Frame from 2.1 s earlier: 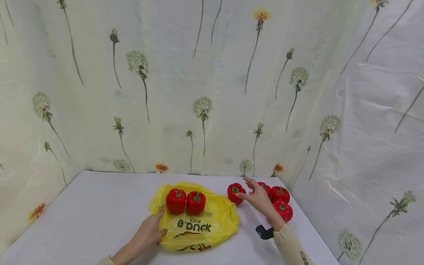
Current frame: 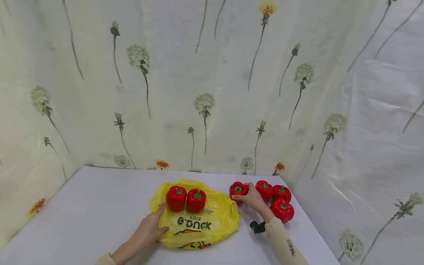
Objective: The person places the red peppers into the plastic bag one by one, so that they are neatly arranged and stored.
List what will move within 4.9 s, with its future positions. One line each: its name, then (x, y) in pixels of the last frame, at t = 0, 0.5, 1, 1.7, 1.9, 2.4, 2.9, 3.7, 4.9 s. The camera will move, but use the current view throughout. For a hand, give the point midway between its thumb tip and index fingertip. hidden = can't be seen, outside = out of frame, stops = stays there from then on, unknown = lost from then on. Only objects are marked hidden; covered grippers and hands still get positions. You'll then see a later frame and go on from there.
right hand: (246, 189) (244, 188) (246, 190) (246, 189) (246, 189) (248, 190) (248, 190) (250, 186) (247, 177)

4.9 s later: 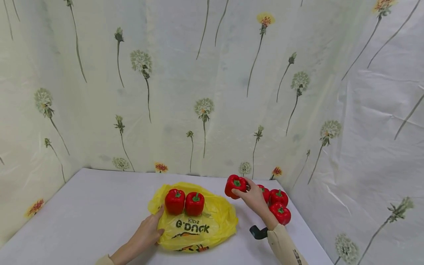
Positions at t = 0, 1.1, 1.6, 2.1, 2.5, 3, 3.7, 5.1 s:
red bell pepper: (236, 187) (219, 194) (217, 200) (216, 202) (215, 205) stops
right hand: (245, 181) (228, 188) (224, 193) (223, 195) (223, 198) (223, 200) (228, 196) (243, 204)

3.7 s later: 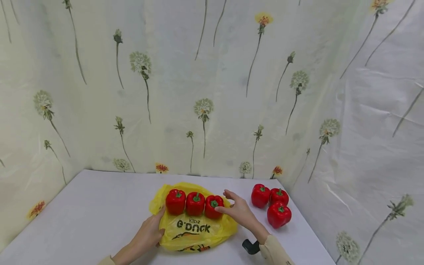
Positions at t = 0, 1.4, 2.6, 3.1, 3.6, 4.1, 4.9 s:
right hand: (228, 196) (243, 203) (263, 201) (272, 199) (279, 199) (285, 200) (285, 205)

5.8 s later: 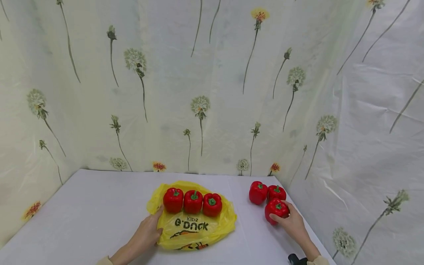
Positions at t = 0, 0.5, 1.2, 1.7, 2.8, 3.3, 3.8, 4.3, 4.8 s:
red bell pepper: (277, 212) (275, 212) (275, 212) (275, 212) (267, 207) (255, 202) (240, 199) (214, 203) (199, 203)
right hand: (282, 205) (281, 204) (283, 206) (282, 206) (276, 201) (265, 197) (248, 194) (223, 197) (208, 197)

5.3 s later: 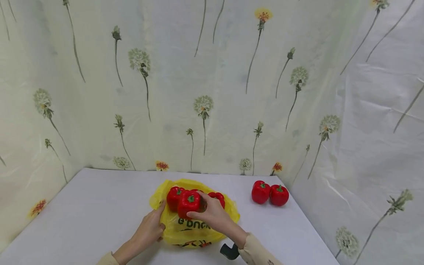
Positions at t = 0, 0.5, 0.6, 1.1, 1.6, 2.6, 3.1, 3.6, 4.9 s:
red bell pepper: (189, 205) (181, 209) (181, 211) (178, 217) stops
right hand: (200, 198) (193, 204) (192, 205) (189, 212) (188, 211) (202, 210) (218, 202) (241, 195) (271, 187)

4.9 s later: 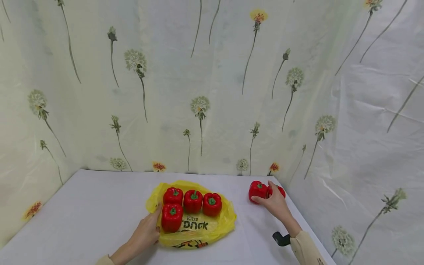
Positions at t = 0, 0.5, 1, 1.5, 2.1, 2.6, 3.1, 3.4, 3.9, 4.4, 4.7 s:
red bell pepper: (258, 192) (258, 192) (258, 192) (255, 193) (255, 193) (254, 195) (254, 196) (254, 195) (253, 193) (249, 192) (245, 191)
right hand: (267, 187) (267, 185) (266, 185) (265, 188) (263, 190) (263, 192) (263, 193) (263, 192) (262, 190) (257, 189) (254, 188)

